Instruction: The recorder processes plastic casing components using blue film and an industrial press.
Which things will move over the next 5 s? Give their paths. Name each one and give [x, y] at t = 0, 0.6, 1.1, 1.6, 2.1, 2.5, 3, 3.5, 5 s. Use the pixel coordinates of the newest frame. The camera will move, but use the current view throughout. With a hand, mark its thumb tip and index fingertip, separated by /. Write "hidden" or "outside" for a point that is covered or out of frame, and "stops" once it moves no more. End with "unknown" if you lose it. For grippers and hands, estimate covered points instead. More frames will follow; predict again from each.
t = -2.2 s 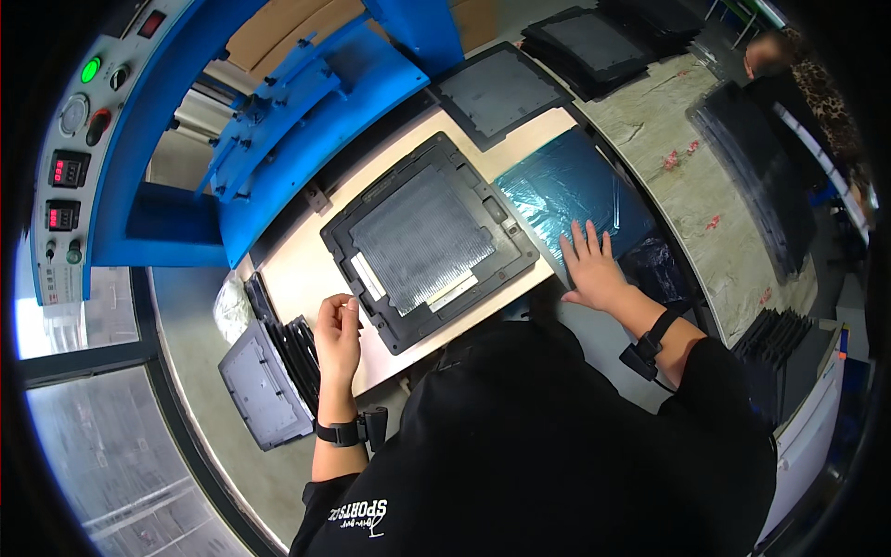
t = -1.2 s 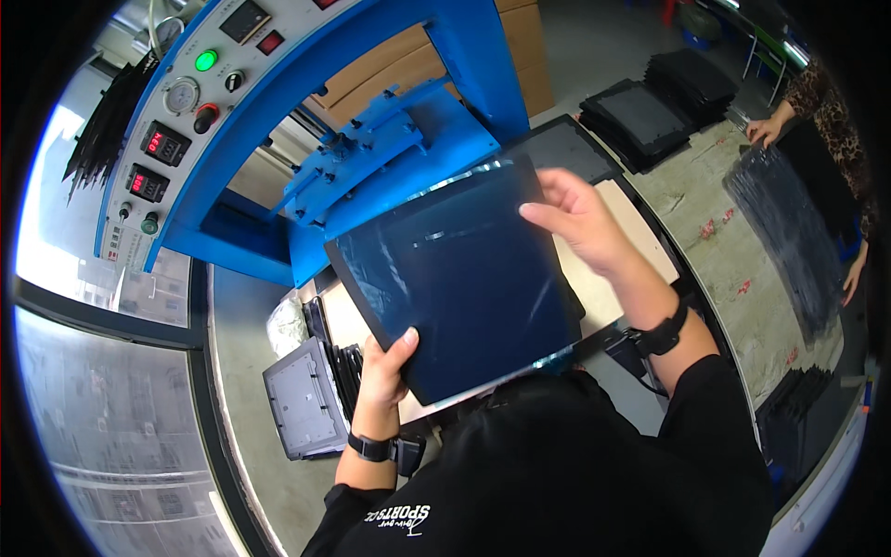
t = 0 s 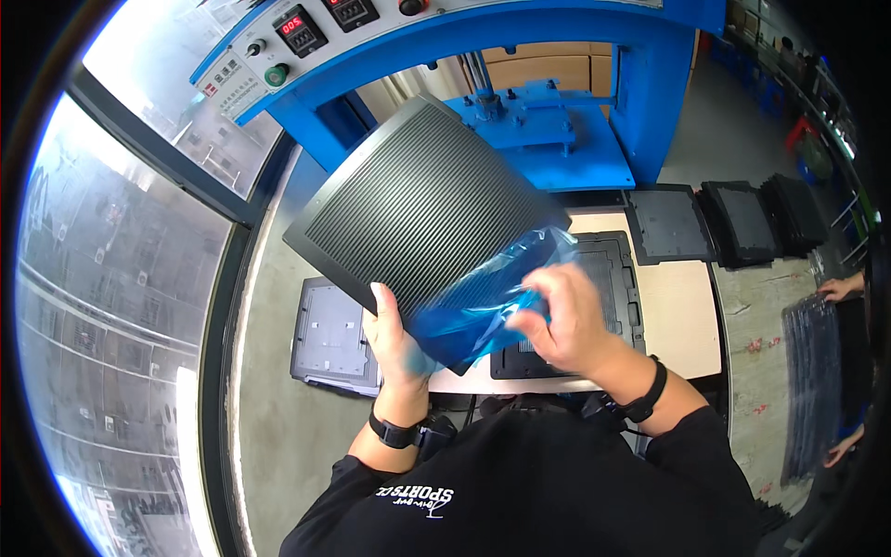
black ribbed cover sheet: [418, 223] [446, 228] [447, 205] [520, 213] [561, 284] [560, 303] [563, 300] [561, 307] [559, 315]
blue protective film: [487, 299] [619, 437] hidden hidden hidden hidden hidden hidden hidden
left hand: [380, 287]/[400, 268] [369, 257]/[381, 237] [411, 219]/[388, 204] [471, 279]/[501, 247] [536, 340]/[565, 307] [515, 365]/[542, 326] [511, 356]/[543, 318] [514, 364]/[545, 326] [558, 300]/[553, 287]
right hand: [504, 330]/[520, 286] [628, 439]/[630, 441] [585, 379]/[591, 376] [593, 425]/[597, 421] [597, 330]/[580, 301] [592, 366]/[579, 327] [597, 354]/[582, 316] [597, 364]/[582, 326] [563, 270]/[571, 242]

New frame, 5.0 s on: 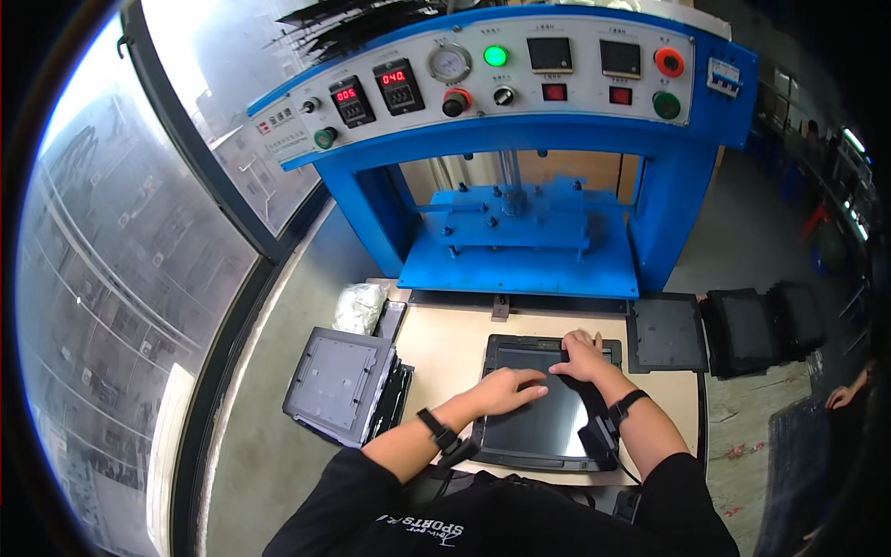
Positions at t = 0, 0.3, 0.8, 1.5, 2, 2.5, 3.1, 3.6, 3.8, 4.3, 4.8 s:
black ribbed cover sheet: [543, 407] [550, 394] [504, 370] [322, 368] [336, 364] stops
black plastic casing with adhesive patch: hidden [548, 400] [499, 377] [321, 372] hidden hidden hidden hidden hidden hidden hidden
left hand: [541, 394]/[540, 381] [497, 420]/[506, 412] [494, 405]/[490, 387] [301, 408]/[308, 375] [323, 413]/[333, 388] [474, 488]/[485, 482] [538, 480]/[551, 450] [540, 457]/[547, 440] [541, 457]/[547, 439] [542, 456]/[546, 439] [541, 477]/[547, 449]
right hand: [555, 365]/[568, 338] [567, 357]/[573, 332] [540, 445]/[534, 419] [501, 460]/[505, 446] [505, 489]/[509, 485] outside [625, 550]/[639, 549] [666, 537]/[687, 535] [665, 537]/[685, 536] [649, 538]/[664, 534] outside/[646, 548]

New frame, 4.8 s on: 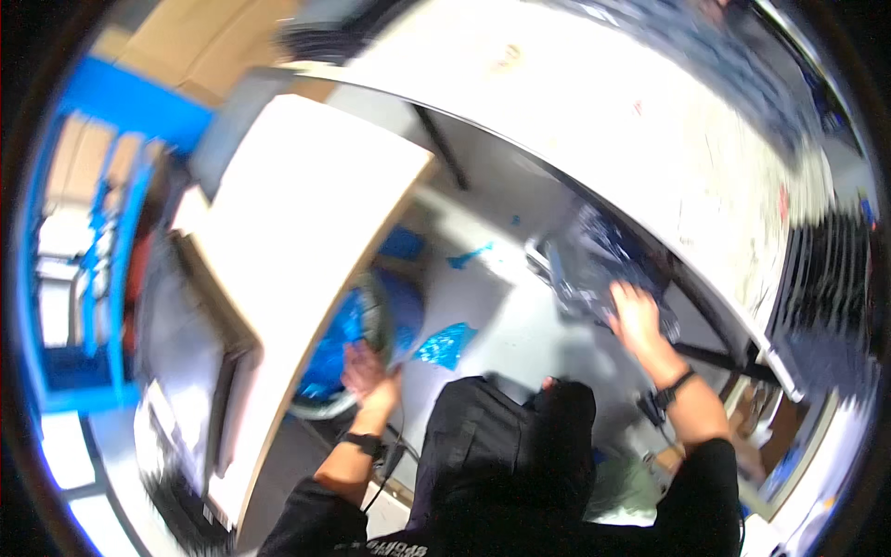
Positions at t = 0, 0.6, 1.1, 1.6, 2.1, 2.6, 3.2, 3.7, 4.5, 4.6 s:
plastic-wrapped pack of blue sheets: [606, 267] outside [107, 476] hidden hidden [46, 321] [333, 157] [343, 204] stops
left hand: [402, 368]/[364, 342] [185, 522]/[151, 419] [121, 453]/[77, 407] unknown
right hand: [613, 319]/[616, 286] outside/[358, 371] [104, 439]/[112, 368] unknown

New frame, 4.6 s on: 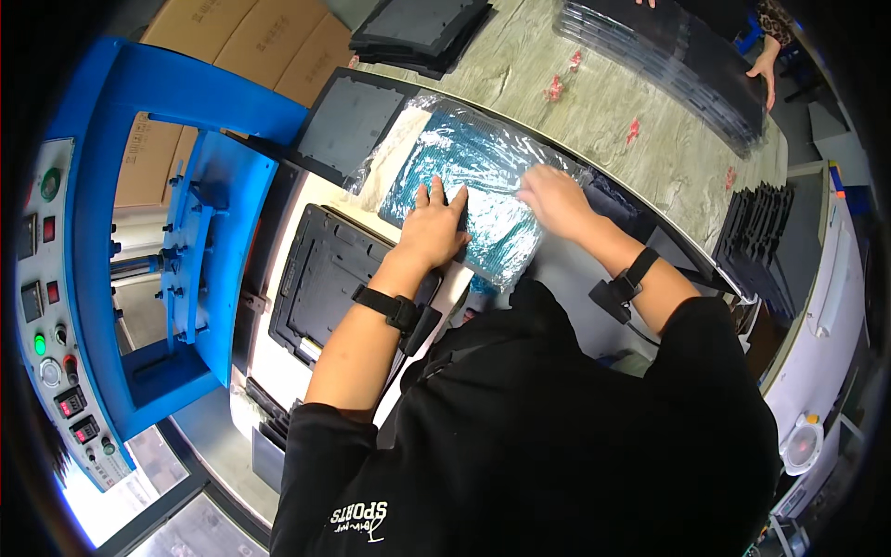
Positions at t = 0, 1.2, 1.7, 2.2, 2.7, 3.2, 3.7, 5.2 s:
black plastic casing panel: [348, 125] [349, 127] [323, 69] [301, 331] [216, 273] [270, 240] [236, 247] hidden
black plastic casing panel: hidden hidden [233, 271] [233, 271] [243, 293] [256, 320] [274, 353] [254, 525]
left hand: [463, 239]/[463, 188] [373, 332]/[360, 313] [347, 398]/[344, 385] [290, 352]/[294, 335] [235, 295]/[233, 293] [232, 290]/[229, 285] [256, 396]/[265, 403] [297, 549]/[310, 552]
right hand: [513, 207]/[523, 187] [383, 107]/[401, 82] [388, 10]/[374, 3] [364, 299]/[309, 276] [314, 213]/[286, 213] [397, 199]/[366, 195] [299, 220]/[266, 244] [248, 309]/[231, 298]

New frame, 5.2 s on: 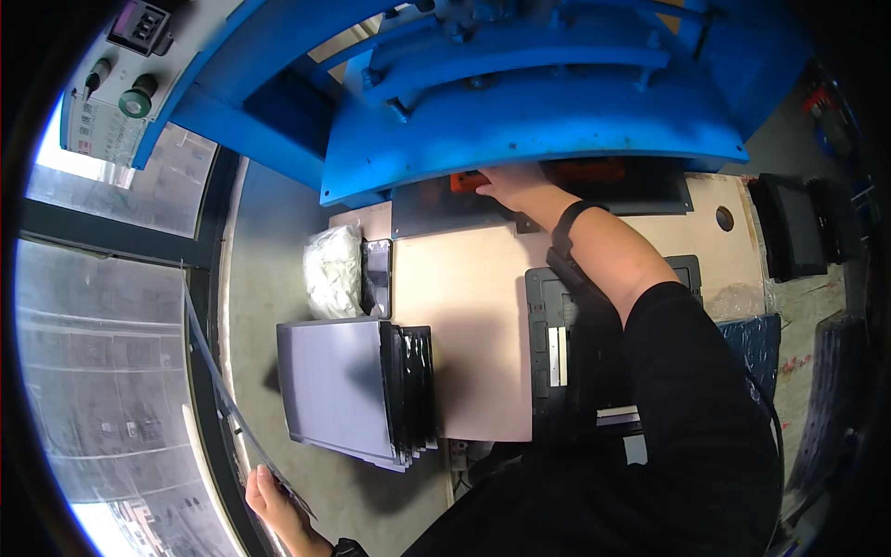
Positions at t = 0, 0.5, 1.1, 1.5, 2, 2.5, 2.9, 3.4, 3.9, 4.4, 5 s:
black plastic casing panel: hidden hidden hidden [529, 154] [535, 128] [542, 111] [543, 120] [549, 120] hidden hidden hidden
black plastic casing panel: [234, 411] [231, 392] [303, 398] [578, 382] [595, 369] stops
left hand: [258, 469]/[275, 487] [262, 455]/[280, 467] [309, 452]/[321, 477] [520, 418]/[508, 426] [496, 162]/[478, 141] [492, 150]/[481, 120] [497, 156]/[494, 129] [490, 158]/[492, 132] [501, 189]/[484, 154] [517, 208]/[484, 172] [520, 224]/[486, 196]
right hand: [479, 188]/[474, 156] [488, 202]/[484, 156] [569, 189]/[590, 140] [584, 148]/[593, 132] [586, 126]/[587, 108] [583, 117]/[584, 103] [579, 151]/[576, 146] [586, 163]/[580, 163] [572, 174]/[566, 140] [599, 132]/[598, 130] [599, 180]/[610, 162]

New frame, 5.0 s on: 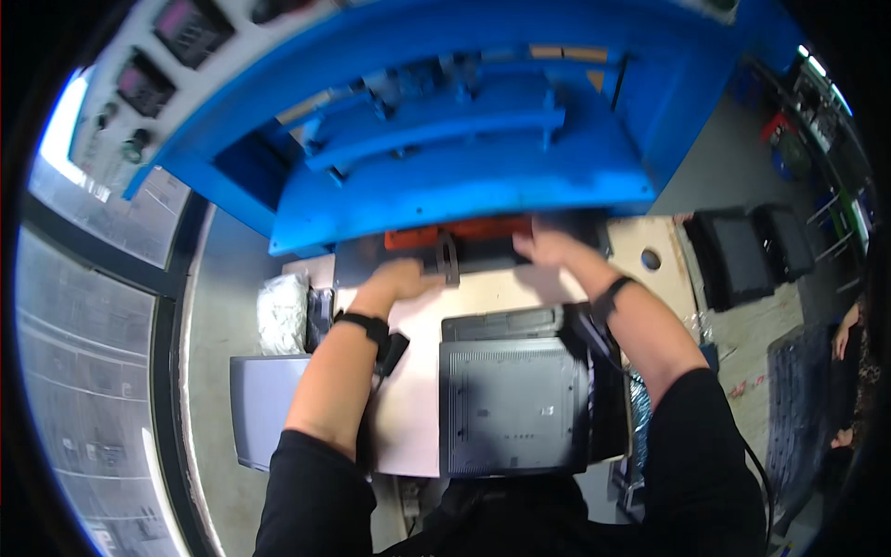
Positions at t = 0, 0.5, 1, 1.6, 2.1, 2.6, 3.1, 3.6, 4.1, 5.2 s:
black plastic casing panel: [512, 407] [511, 403] [499, 420] [469, 520] [386, 492] [394, 519] [409, 510] [411, 515] [409, 449] [382, 473]
left hand: [439, 284]/[413, 259] [444, 408]/[413, 388] [423, 419]/[427, 427] [352, 552]/[343, 526] [309, 512]/[305, 498] [290, 519]/[258, 487] [319, 536]/[305, 514] [314, 527]/[304, 506] [331, 520]/[300, 529] [353, 504]/[358, 505]
right hand: [514, 240]/[528, 221] [705, 70]/[707, 24] [629, 405]/[618, 384] [570, 499]/[571, 458] [506, 505]/[529, 457] [497, 542]/[494, 527] [501, 533]/[505, 513] [499, 534]/[503, 514] [527, 512]/[499, 512] [488, 513]/[455, 506]

